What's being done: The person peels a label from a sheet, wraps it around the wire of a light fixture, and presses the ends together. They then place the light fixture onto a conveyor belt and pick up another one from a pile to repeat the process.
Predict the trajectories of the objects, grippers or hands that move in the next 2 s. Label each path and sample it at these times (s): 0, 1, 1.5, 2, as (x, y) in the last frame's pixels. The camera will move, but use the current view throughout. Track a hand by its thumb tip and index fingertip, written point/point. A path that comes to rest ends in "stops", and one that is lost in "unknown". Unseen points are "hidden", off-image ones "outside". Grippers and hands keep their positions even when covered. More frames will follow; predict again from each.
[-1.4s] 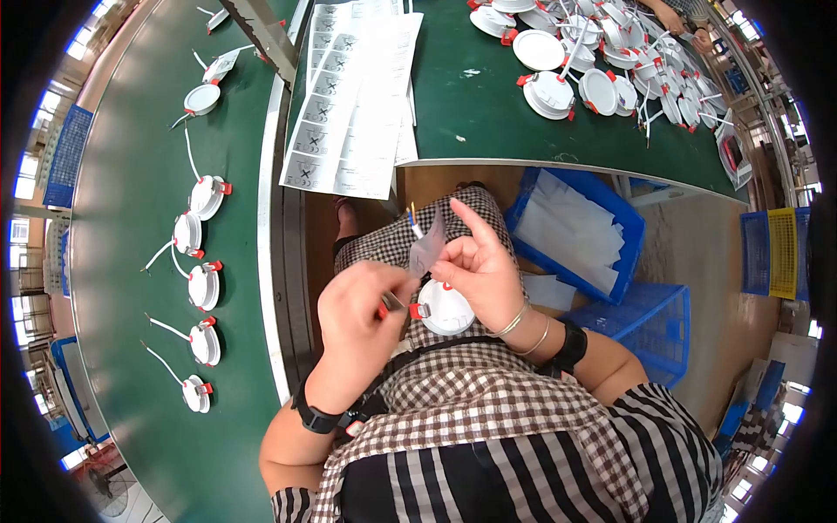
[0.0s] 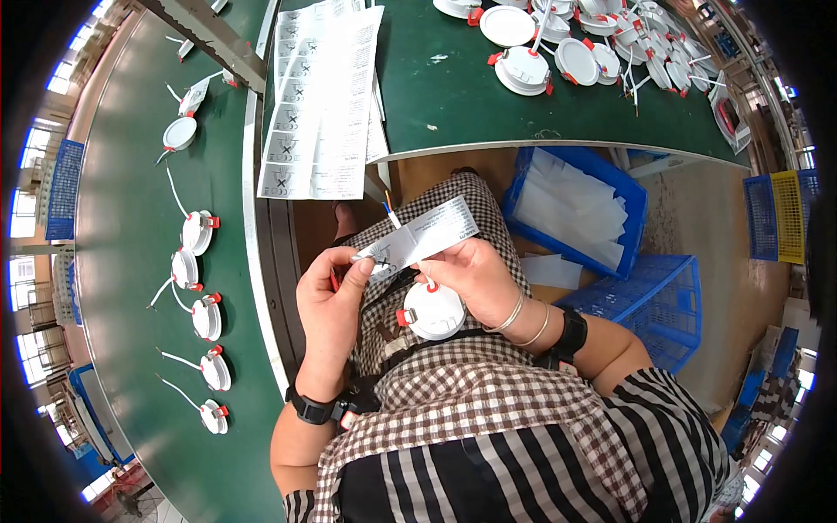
white round light fixture with red clips and wire: (433, 310) (427, 300) (428, 296) (423, 291)
silver printed label: (417, 239) (410, 229) (425, 247) (409, 221)
left hand: (370, 263)/(364, 263) (368, 255)/(357, 255) (388, 271)/(375, 267) (367, 244)/(358, 244)
right hand: (421, 266)/(409, 255) (413, 254)/(405, 248) (413, 244)/(405, 234) (410, 242)/(401, 236)

